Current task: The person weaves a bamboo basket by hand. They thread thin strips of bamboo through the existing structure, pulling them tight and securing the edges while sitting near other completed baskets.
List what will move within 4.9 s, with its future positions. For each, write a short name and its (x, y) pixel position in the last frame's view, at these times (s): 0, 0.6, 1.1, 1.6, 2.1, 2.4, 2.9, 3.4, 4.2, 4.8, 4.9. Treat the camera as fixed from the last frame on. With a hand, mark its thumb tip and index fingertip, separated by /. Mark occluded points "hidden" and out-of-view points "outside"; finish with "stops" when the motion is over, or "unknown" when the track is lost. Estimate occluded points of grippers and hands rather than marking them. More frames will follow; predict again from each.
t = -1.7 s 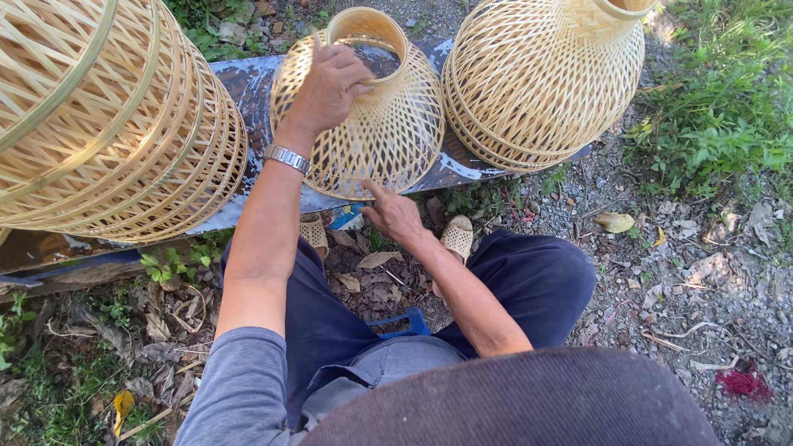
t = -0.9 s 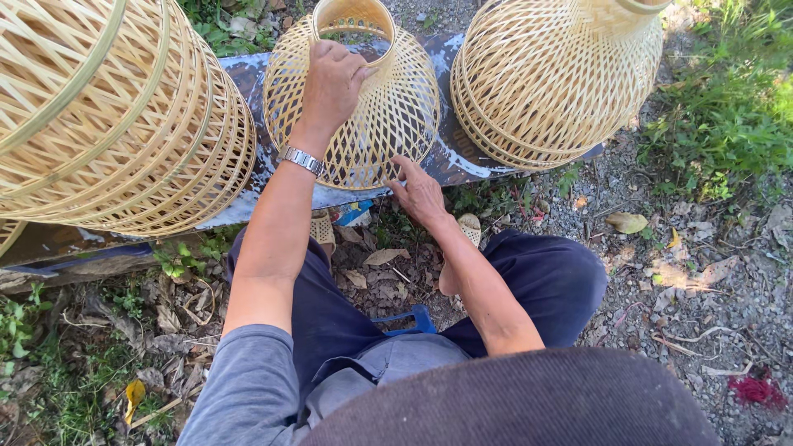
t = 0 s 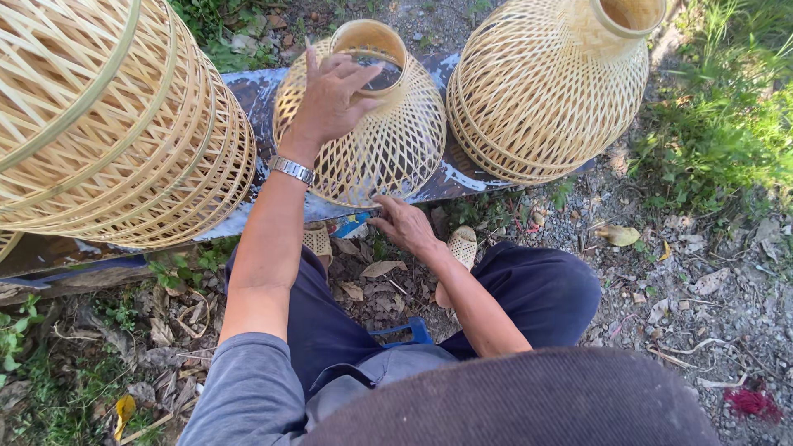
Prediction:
left hand: (370, 101)/(373, 83) (376, 89)/(378, 83) (378, 88)/(372, 83) (378, 89)/(372, 86) (375, 89)/(375, 82) stops
right hand: (372, 224)/(373, 199) (388, 221)/(394, 205) (389, 202)/(395, 179) (371, 200)/(375, 176) (368, 203)/(371, 179) (380, 215)/(387, 192) (391, 227)/(396, 213) (391, 201)/(398, 176) (387, 195)/(398, 176) (394, 210)/(404, 187) (394, 204)/(404, 181)

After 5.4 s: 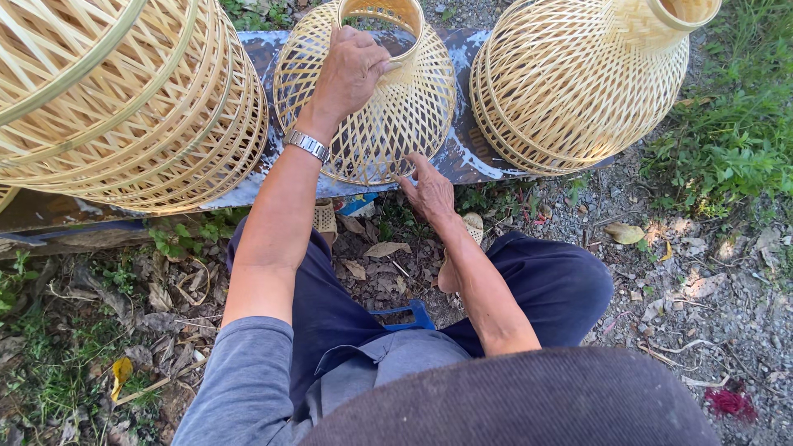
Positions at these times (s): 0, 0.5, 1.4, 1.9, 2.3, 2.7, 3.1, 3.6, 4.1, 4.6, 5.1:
small woven bamboo basket: (365, 92) (369, 92) (367, 86) (367, 84) (382, 91) (382, 89) (381, 89) (370, 85) stops
left hand: (388, 65)/(385, 62) (389, 76)/(391, 61) (388, 64)/(386, 61) (384, 62)/(382, 61) (391, 74)/(398, 64) (403, 71)/(402, 69) (402, 71)/(402, 69) (385, 69)/(387, 54) (390, 62)/(392, 50) (387, 64)/(390, 54) (390, 66)/(390, 57)
right hand: (398, 181)/(410, 158) (390, 208)/(397, 186) (411, 173)/(420, 152) (406, 172)/(416, 154) (387, 196)/(395, 175) (402, 187)/(411, 166) (399, 185)/(407, 165) (391, 217)/(398, 196) (410, 185)/(412, 181) (407, 160)/(404, 162) (405, 160)/(403, 162)

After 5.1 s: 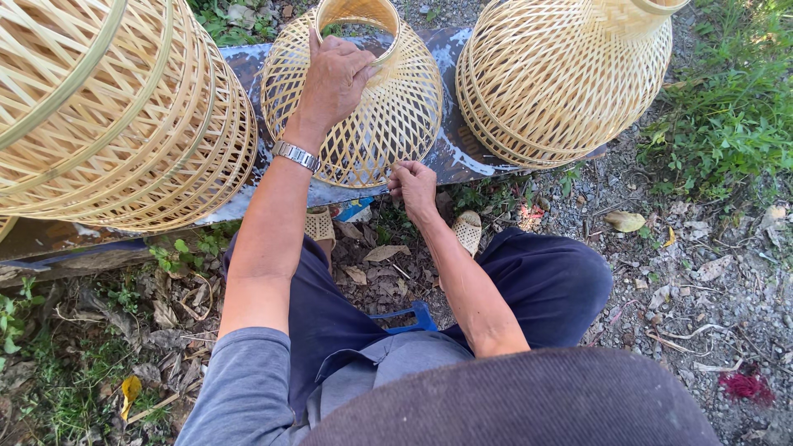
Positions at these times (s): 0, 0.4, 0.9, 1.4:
right hand: (395, 164)/(394, 165) (406, 188)/(410, 180) (405, 180)/(412, 160) (399, 184)/(406, 165)

